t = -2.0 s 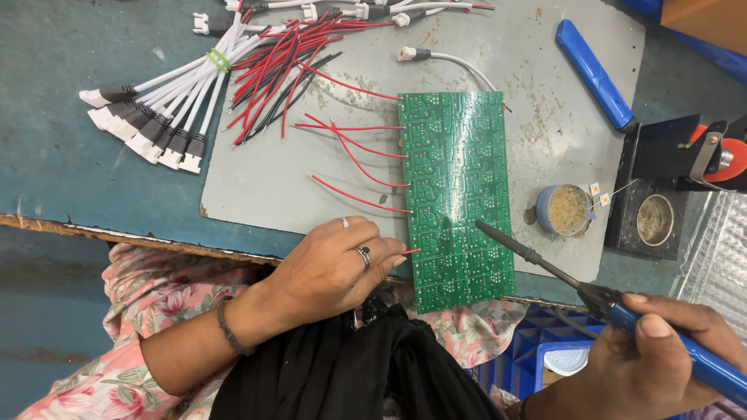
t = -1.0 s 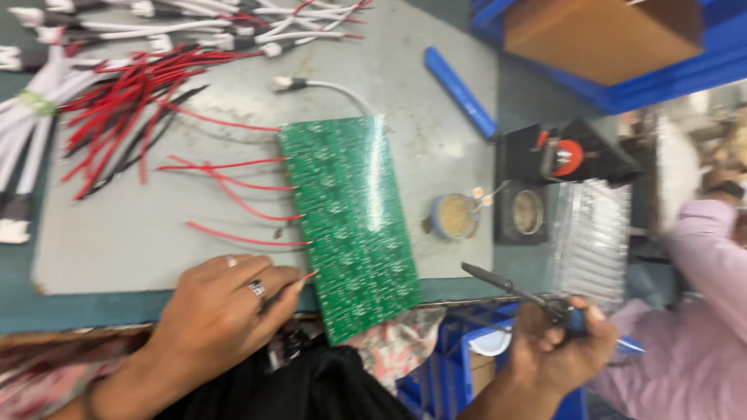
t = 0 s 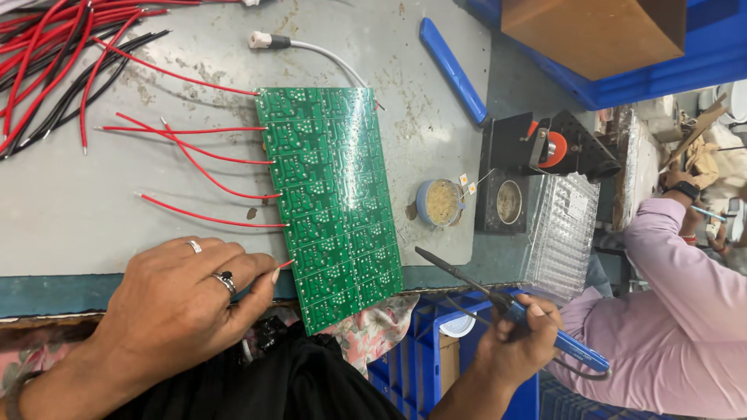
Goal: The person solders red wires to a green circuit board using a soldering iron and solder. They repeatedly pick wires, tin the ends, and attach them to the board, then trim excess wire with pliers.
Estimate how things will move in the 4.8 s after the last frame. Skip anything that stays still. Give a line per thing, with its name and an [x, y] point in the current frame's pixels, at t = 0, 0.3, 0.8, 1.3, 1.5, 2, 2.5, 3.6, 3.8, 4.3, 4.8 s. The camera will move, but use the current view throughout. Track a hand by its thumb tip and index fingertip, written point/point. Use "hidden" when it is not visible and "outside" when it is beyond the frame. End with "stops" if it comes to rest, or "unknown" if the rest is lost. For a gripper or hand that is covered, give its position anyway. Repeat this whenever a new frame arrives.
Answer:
blue soldering iron: [511, 308] [503, 303] [497, 295] [516, 298] [516, 296] [492, 298] [446, 312] [426, 307] [424, 308] [436, 300] [445, 302]
short red wire: [284, 266] [280, 267] [280, 267] [280, 267] [278, 271] [257, 295] [252, 295] stops
left hand: [269, 281]/[262, 274] [270, 283]/[261, 274] [273, 281]/[261, 274] [273, 284]/[263, 275] [271, 284]/[261, 277] [271, 292]/[258, 280] [270, 286]/[256, 281] [267, 288]/[251, 280] stops
right hand: [541, 312]/[527, 304] [532, 305]/[518, 298] [528, 298]/[514, 291] [544, 296]/[526, 292] [542, 295]/[525, 287] [527, 291]/[516, 301] [479, 310]/[471, 300] [458, 310]/[461, 292] [461, 305]/[481, 295] [475, 297]/[494, 292] [480, 296]/[490, 305]

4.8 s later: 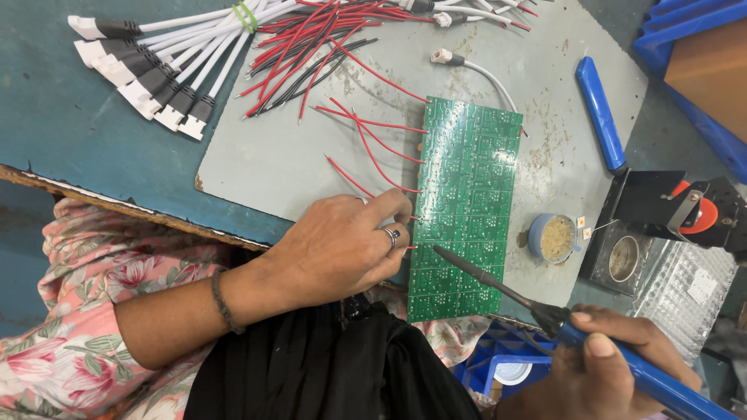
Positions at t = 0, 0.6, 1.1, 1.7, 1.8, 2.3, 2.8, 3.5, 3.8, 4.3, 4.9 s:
blue soldering iron: [558, 324] [551, 329] [590, 334] [577, 329] [575, 333] [562, 332] [559, 334] [558, 336] [555, 335] [559, 332] [604, 346]
short red wire: hidden hidden hidden hidden hidden hidden hidden hidden hidden outside [435, 15]
left hand: [402, 258]/[388, 245] [403, 256]/[395, 247] [404, 261]/[396, 242] outside outside outside outside outside outside outside [386, 32]/[390, 13]
right hand: [603, 329]/[612, 341] [599, 340]/[590, 336] [636, 345]/[611, 344] [600, 321]/[575, 317] [596, 322]/[570, 317] [594, 321]/[562, 310] [571, 318]/[543, 316] [573, 317]/[559, 311] [576, 320]/[562, 314] [582, 334]/[567, 327] [616, 378]/[611, 355]

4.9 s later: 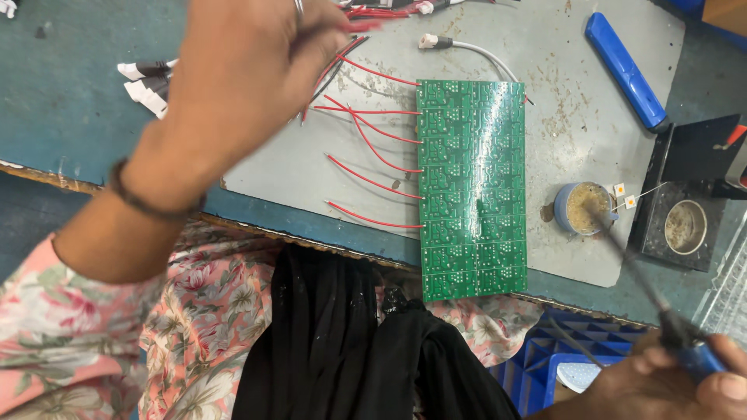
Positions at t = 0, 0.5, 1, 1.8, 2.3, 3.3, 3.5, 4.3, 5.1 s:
blue soldering iron: [684, 338] [668, 292] [617, 254] [597, 234] [582, 220] [587, 140] [591, 134] [569, 144] [646, 174]
short red wire: [360, 26] [366, 101] [400, 112] [403, 124] [391, 111] [439, 199] [432, 194] [437, 199] [499, 194]
short red wire: hidden hidden hidden hidden hidden hidden hidden [371, 29] [485, 186]
left hand: [324, 48]/[325, 34] [330, 118]/[328, 108] [360, 124]/[365, 108] [374, 142]/[375, 127] [362, 131]/[363, 116] [395, 198]/[409, 182] [338, 100]/[344, 79] [352, 67]/[356, 50] [474, 199]/[477, 189]
right hand: [704, 375]/[697, 349] [675, 315]/[695, 283] [626, 267]/[570, 245] [573, 284]/[596, 256] [582, 251]/[540, 231] [485, 203]/[572, 162] [489, 197]/[574, 159] [476, 200]/[555, 160] [511, 209]/[629, 187]

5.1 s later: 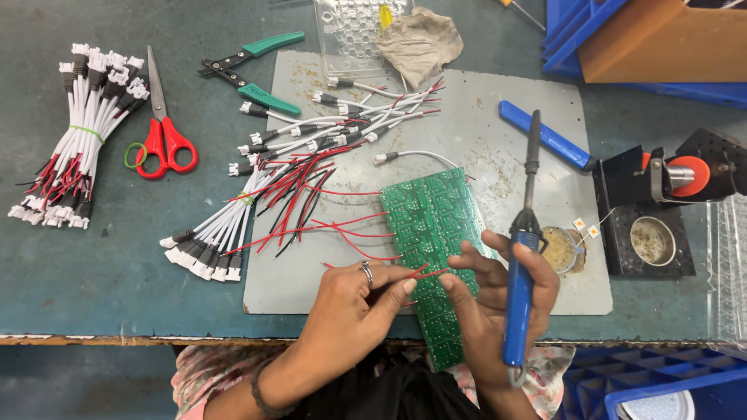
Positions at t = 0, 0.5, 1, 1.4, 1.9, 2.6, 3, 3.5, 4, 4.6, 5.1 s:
blue soldering iron: [525, 233] [533, 244] [567, 255] [638, 377] [665, 410] [658, 350] [652, 343] [649, 340] [648, 339] [649, 336] [654, 334]
short red wire: [430, 274] [429, 277] [428, 261] [431, 234] [486, 241] hidden hidden hidden [508, 239] [527, 227] [525, 225]
short red wire: [418, 271] [425, 278] [430, 257] [434, 241] [483, 245] hidden hidden hidden hidden [523, 226] [520, 225]
left hand: [410, 283]/[414, 274] [421, 290]/[430, 275] [412, 272]/[423, 257] [421, 242]/[419, 239] [467, 232]/[459, 230] [514, 240]/[498, 232] [511, 247]/[489, 238] [512, 254]/[497, 245] [517, 256]/[499, 248] [535, 235]/[518, 226] [532, 230]/[516, 223]
right hand: [446, 282]/[515, 246] [451, 294]/[522, 264] [482, 290]/[561, 280] [567, 332]/[654, 338] [595, 348]/[678, 364] [577, 354]/[655, 367] [573, 356]/[651, 361] [572, 354]/[647, 358] [572, 351]/[645, 356] [575, 350]/[645, 351] [578, 347]/[650, 349]

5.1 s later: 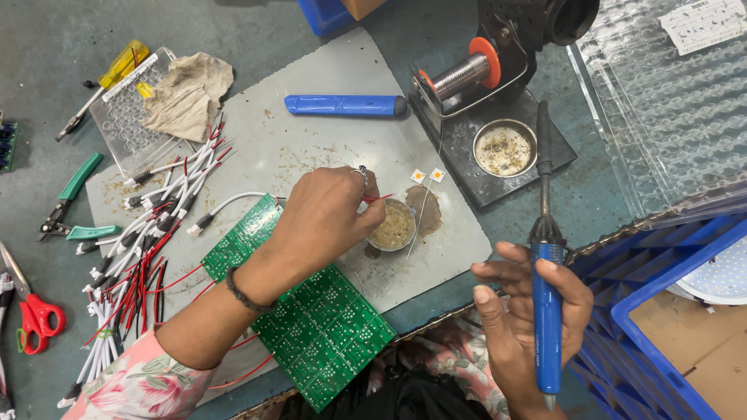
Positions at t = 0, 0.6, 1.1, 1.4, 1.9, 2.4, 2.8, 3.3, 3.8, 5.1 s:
blue soldering iron: [546, 240] [525, 241] [468, 224] [438, 219] [551, 256] [478, 281] [458, 286] [488, 311] [471, 309] [591, 270]
short red wire: [373, 199] [343, 226] [262, 312] [281, 328] [315, 344] [312, 339] [289, 346] [287, 348] [280, 352] [289, 360]
short red wire: [369, 202] [357, 235] [262, 336] [281, 358] [309, 363] [308, 354] [281, 363] [277, 371] [271, 378] [290, 377]
left hand: [379, 202]/[368, 200] [347, 238]/[340, 238] [267, 327]/[254, 314] [283, 346]/[269, 333] [316, 360]/[303, 345] [310, 358]/[298, 352] [290, 355]/[277, 352] [287, 359]/[277, 353] [281, 361]/[270, 361] [291, 378]/[283, 367]
right hand: [478, 293]/[542, 262] [462, 294]/[524, 265] [473, 281]/[500, 240] [443, 293]/[478, 214] [599, 258]/[550, 244] [504, 271]/[467, 270] [484, 276]/[447, 276] [492, 316]/[514, 295] [469, 316]/[497, 300] [636, 262]/[599, 273]

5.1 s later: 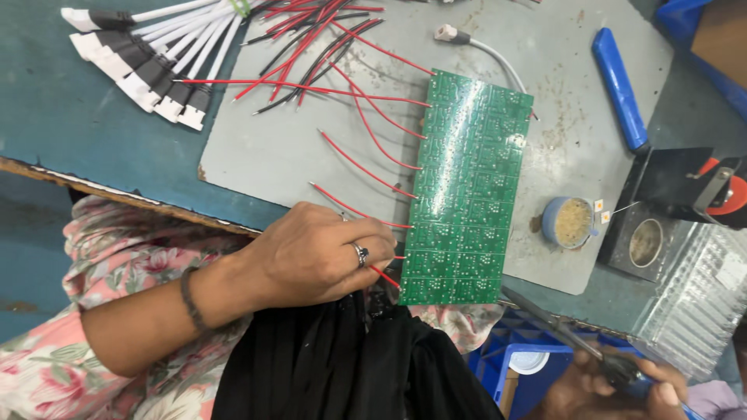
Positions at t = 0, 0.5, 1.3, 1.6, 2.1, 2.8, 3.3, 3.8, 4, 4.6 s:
blue soldering iron: [619, 370] [561, 353] [521, 337] [518, 334] [528, 337] [510, 338] [519, 338] [512, 335] [533, 341] [623, 339]
short red wire: [384, 276] [390, 273] [398, 272] [396, 271] [396, 271] [396, 264] [400, 262] [399, 260] [401, 260] [389, 258]
left hand: [378, 275]/[379, 256] [381, 271]/[370, 262] [378, 268]/[366, 258] [376, 269]/[366, 258] [375, 269]/[364, 256] [378, 267]/[361, 257] [382, 271]/[357, 258] [386, 270]/[355, 259] [389, 271]/[357, 260] [380, 266]/[370, 252]
right hand: [660, 394]/[631, 380] [595, 370]/[581, 354] [554, 348]/[551, 338] [551, 347]/[548, 337] [564, 347]/[559, 342] [542, 346]/[543, 337] [552, 350]/[553, 335] [545, 349]/[547, 334] [568, 354]/[562, 341] [661, 357]/[656, 348]

